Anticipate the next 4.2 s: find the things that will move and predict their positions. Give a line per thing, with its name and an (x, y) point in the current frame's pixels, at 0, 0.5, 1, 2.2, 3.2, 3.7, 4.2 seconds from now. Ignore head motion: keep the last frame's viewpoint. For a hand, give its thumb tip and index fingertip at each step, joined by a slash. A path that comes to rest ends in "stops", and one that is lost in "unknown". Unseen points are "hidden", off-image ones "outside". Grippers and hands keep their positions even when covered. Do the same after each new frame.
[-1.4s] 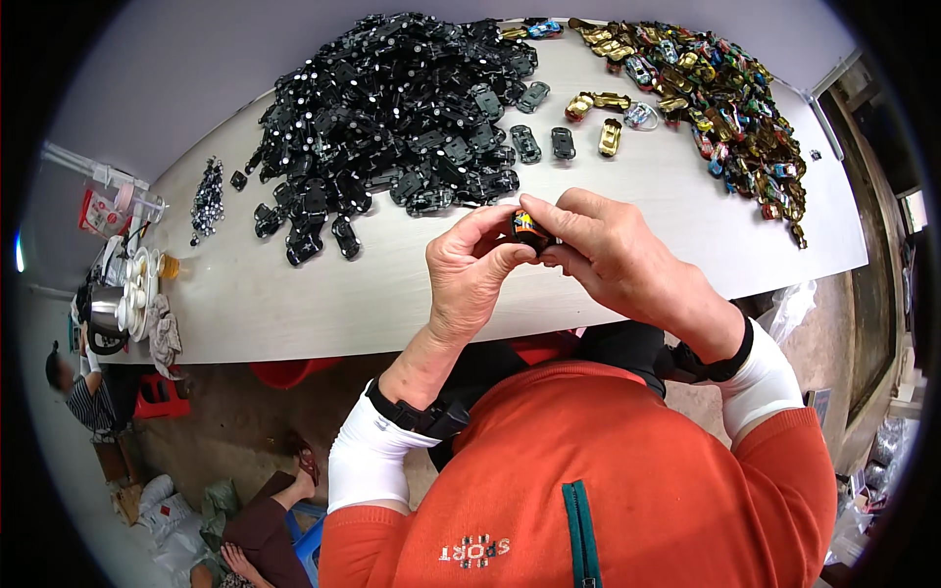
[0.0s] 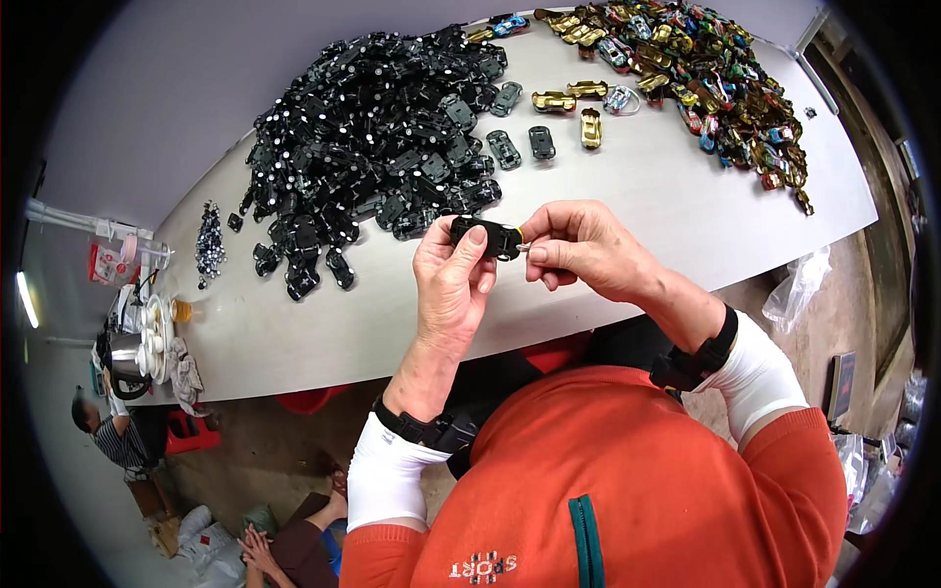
toy car with black underside: (487, 238) (492, 226) (476, 235) (508, 270) (537, 371) hidden hidden
left hand: (478, 227)/(468, 231) (485, 213)/(473, 221) (478, 222)/(481, 210) (521, 275)/(526, 265) (545, 376)/(548, 375) (544, 384)/(542, 377) (559, 148)/(528, 137)
right hand: (532, 249)/(522, 250) (536, 244)/(525, 242) (548, 243)/(537, 248) (537, 265)/(535, 264) (637, 173)/(635, 169) (578, 130)/(605, 125) (594, 177)/(606, 156)

